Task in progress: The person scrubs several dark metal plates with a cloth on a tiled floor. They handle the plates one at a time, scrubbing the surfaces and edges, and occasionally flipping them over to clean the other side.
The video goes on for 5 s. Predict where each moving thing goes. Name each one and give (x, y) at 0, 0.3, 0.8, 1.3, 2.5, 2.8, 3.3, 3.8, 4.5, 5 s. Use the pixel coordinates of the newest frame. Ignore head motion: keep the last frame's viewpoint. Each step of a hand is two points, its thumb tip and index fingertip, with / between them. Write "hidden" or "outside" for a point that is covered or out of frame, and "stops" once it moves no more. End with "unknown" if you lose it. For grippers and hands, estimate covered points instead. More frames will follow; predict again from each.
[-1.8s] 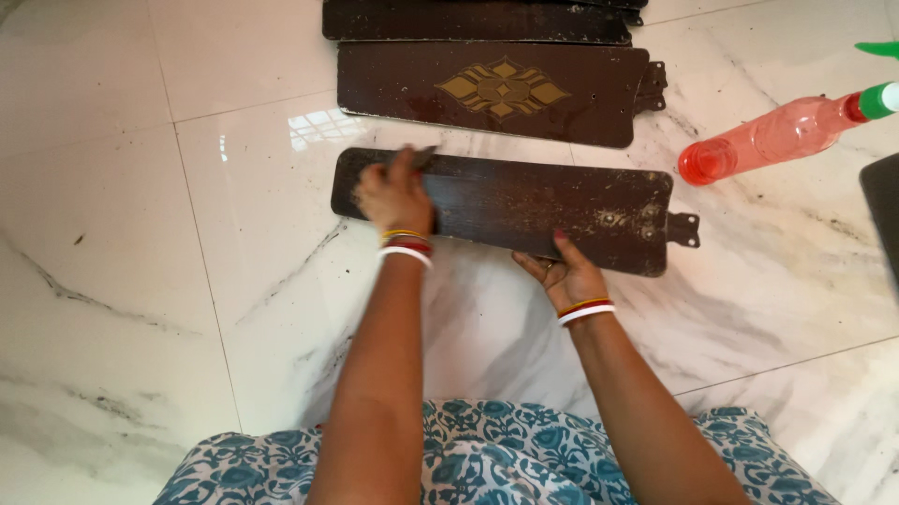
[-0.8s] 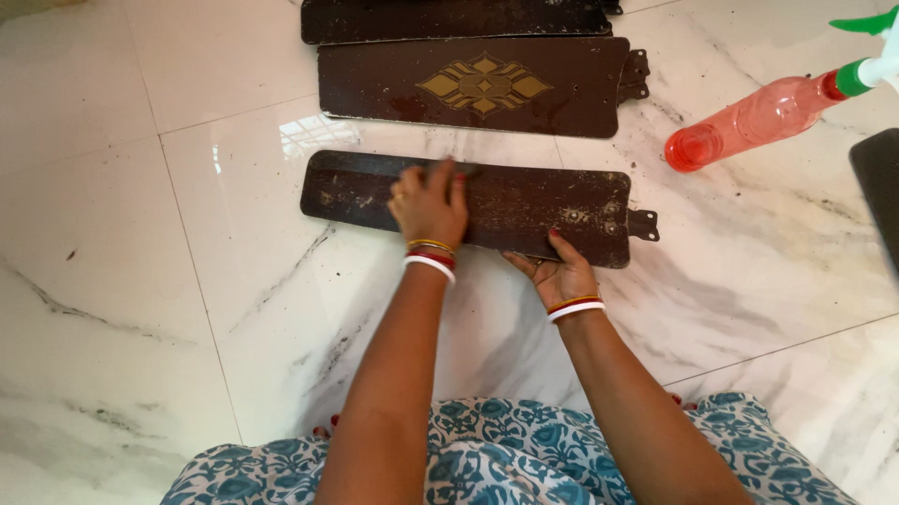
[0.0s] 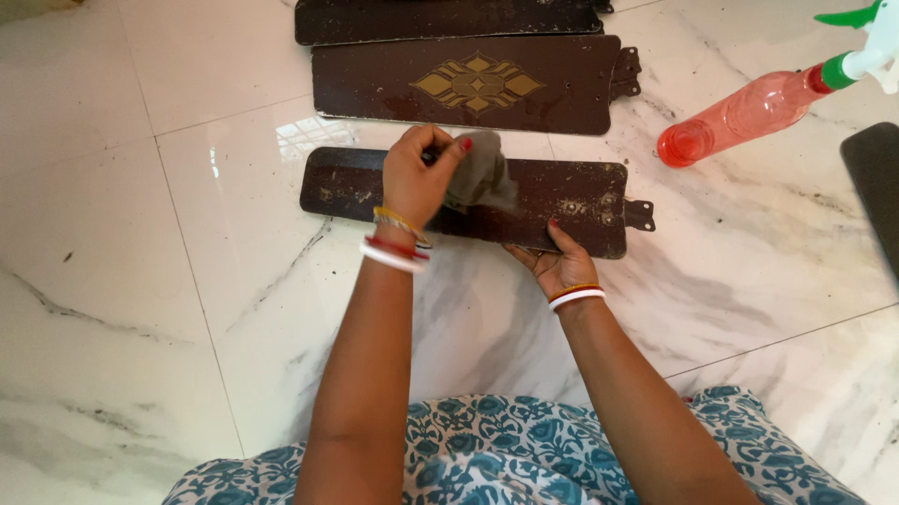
scuffed dark brown fan blade: (466, 198) (470, 196) (462, 193) (467, 196) (434, 203) (442, 200) (430, 195) (435, 187) (527, 152) (553, 124)
gray cloth: (478, 171) (489, 184) (519, 192) (481, 199) (394, 173) (546, 197) (577, 193) (577, 224) (394, 159) (388, 177)
left hand: (458, 149)/(448, 151) (476, 142)/(464, 149) (510, 212)/(505, 179) (474, 218)/(482, 186) (413, 187)/(410, 155) (537, 211)/(540, 181) (576, 218)/(588, 188) (561, 254)/(583, 235) (419, 184)/(387, 157) (462, 152)/(444, 140)
right hand: (551, 221)/(536, 212) (551, 217)/(534, 210) (536, 225)/(524, 211) (544, 225)/(530, 212) (611, 224)/(553, 206) (605, 221)/(562, 201) (597, 221)/(559, 203) (630, 226)/(576, 199) (645, 221)/(636, 206) (685, 217)/(675, 200)

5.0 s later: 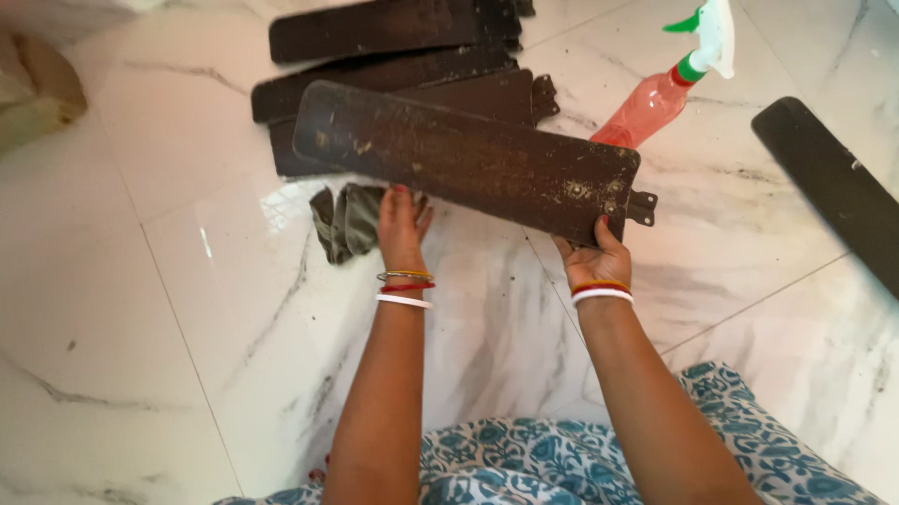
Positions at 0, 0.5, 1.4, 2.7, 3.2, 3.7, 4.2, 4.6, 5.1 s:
scuffed dark brown fan blade: (469, 159) (569, 104) (836, 115) outside outside outside outside outside hidden
brown fan blade with gold motif: (442, 98) (442, 98) (442, 98) (442, 98) (442, 98) (442, 98) (442, 98) (442, 98) (316, 55)
gray cloth: (347, 222) (347, 222) (347, 222) (347, 222) (347, 222) (347, 222) (432, 219) (410, 177) (391, 192)
left hand: (402, 195)/(390, 189) (492, 143)/(477, 130) (759, 128)/(741, 113) (800, 216)/(772, 193) (727, 232)/(731, 211) (565, 206)/(575, 181) (455, 240)/(454, 210) (409, 195)/(414, 175) (398, 203)/(397, 179)
right hand: (604, 215)/(595, 202) (751, 203)/(743, 174) outside (869, 265)/(884, 256) (743, 240)/(743, 216) (569, 210)/(565, 188) (489, 225)/(489, 208) (507, 216)/(534, 224) (512, 189)/(555, 171)

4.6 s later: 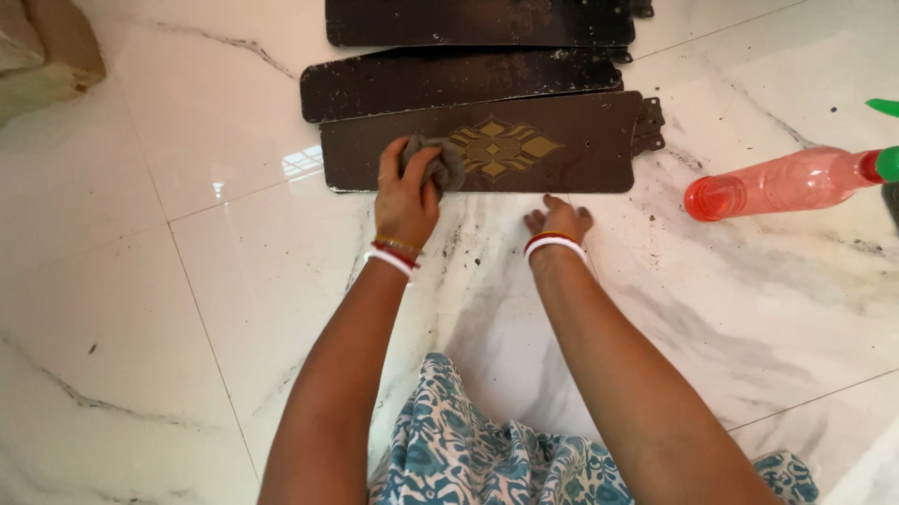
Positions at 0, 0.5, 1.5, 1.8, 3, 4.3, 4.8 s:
brown fan blade with gold motif: (485, 146) (451, 151) (423, 176) (417, 174) (426, 187) (423, 176) (422, 176)
gray cloth: (433, 163) (412, 179) (478, 167) (474, 170) (444, 155) (312, 165) (310, 170)
left hand: (432, 185)/(438, 159) (416, 191)/(413, 161) (486, 192)/(471, 145) (481, 184)/(472, 166) (430, 165)/(429, 133) (313, 171)/(290, 141) (329, 195)/(305, 157)
right hand: (548, 202)/(576, 206) (554, 166)/(609, 142) (574, 187)/(579, 187) (556, 200)/(566, 162) (446, 222)/(449, 162) (450, 211)/(424, 176) (444, 212)/(423, 175)

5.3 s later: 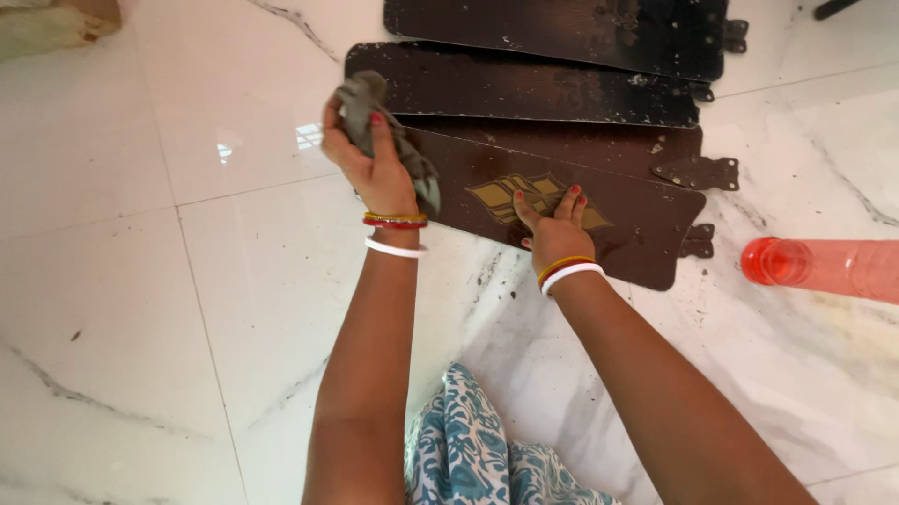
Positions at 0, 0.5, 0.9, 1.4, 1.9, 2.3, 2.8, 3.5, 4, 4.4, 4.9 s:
brown fan blade with gold motif: (530, 203) (524, 200) (526, 200) (524, 199) (523, 197) (510, 203) (509, 197) (514, 198) (519, 193) (521, 188) (508, 186)
gray cloth: (382, 137) (455, 179) (397, 166) (471, 156) (498, 156) (409, 164) (451, 160) (570, 184) (521, 198) (558, 228) (564, 222)
left hand: (386, 129)/(351, 108) (463, 199)/(459, 173) (416, 199)/(417, 161) (467, 192)/(469, 145) (487, 192)/(502, 146) (417, 191)/(412, 148) (470, 190)/(471, 151) (553, 215)/(569, 173) (516, 231)/(530, 188) (551, 252)/(569, 213) (568, 256)/(580, 215)
right hand: (536, 244)/(516, 191) (527, 238)/(513, 189) (536, 241)/(515, 191) (524, 235)/(513, 190) (525, 239)/(514, 196) (570, 268)/(568, 234) (580, 277)/(584, 231) (592, 280)/(579, 243) (596, 275)/(580, 238) (604, 294)/(595, 253) (634, 277)/(653, 240)

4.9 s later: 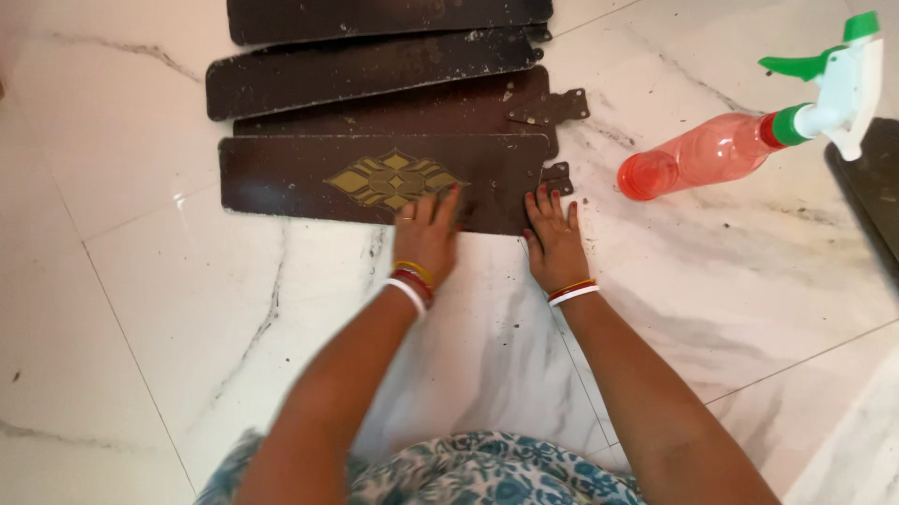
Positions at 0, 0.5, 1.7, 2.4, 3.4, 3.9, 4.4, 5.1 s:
brown fan blade with gold motif: (386, 181) (387, 184) (373, 228) (381, 218) (372, 212) (372, 208) (375, 213) (363, 195)
gray cloth: (444, 201) (502, 227) (460, 188) (441, 189) (471, 177) (511, 172) (518, 223) (506, 233)
left hand: (458, 230)/(455, 190) (495, 246)/(517, 230) (487, 208)/(465, 173) (441, 202)/(429, 170) (481, 188)/(461, 162) (508, 188)/(515, 163) (508, 240)/(526, 225) (494, 246)/(516, 229)
right hand: (528, 236)/(532, 197) (531, 233)/(549, 182) (526, 235)/(523, 198) (506, 256)/(511, 204) (500, 264)/(535, 184) (500, 258)/(531, 186) (507, 260)/(535, 181) (512, 257)/(523, 181)

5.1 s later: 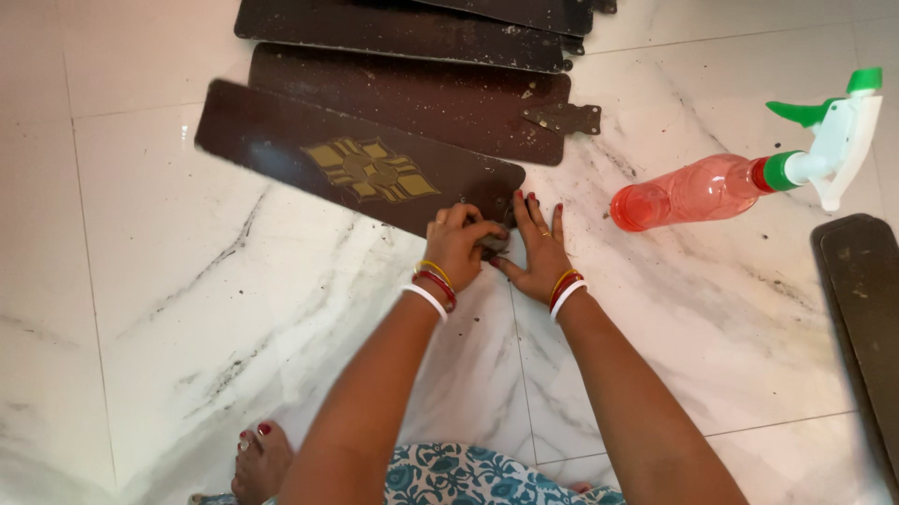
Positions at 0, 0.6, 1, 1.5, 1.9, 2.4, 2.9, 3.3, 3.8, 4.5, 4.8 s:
brown fan blade with gold motif: (360, 166) (356, 182) (362, 184) (362, 190) (361, 189) (385, 202) (388, 203) (387, 204) (389, 204) (427, 226) (425, 229)
gray cloth: (492, 238) (485, 255) (490, 250) (501, 260) (425, 226) (472, 254) (461, 249) (467, 245) (451, 241) (372, 220) (404, 228)
left hand: (477, 248)/(502, 236) (463, 263)/(493, 257) (468, 260)/(494, 242) (476, 264)/(508, 259) (420, 243)/(438, 220) (454, 268)/(477, 248) (446, 262)/(469, 239) (451, 259)/(469, 232) (434, 258)/(455, 228) (383, 241)/(385, 209) (408, 247)/(404, 217)
right hand: (492, 264)/(519, 191) (503, 268)/(516, 197) (513, 271)/(518, 196) (519, 273)/(517, 199) (479, 274)/(503, 201) (504, 285)/(500, 235) (508, 283)/(493, 243) (508, 284)/(492, 244) (509, 286)/(491, 246) (449, 277)/(441, 234) (457, 290)/(419, 251)

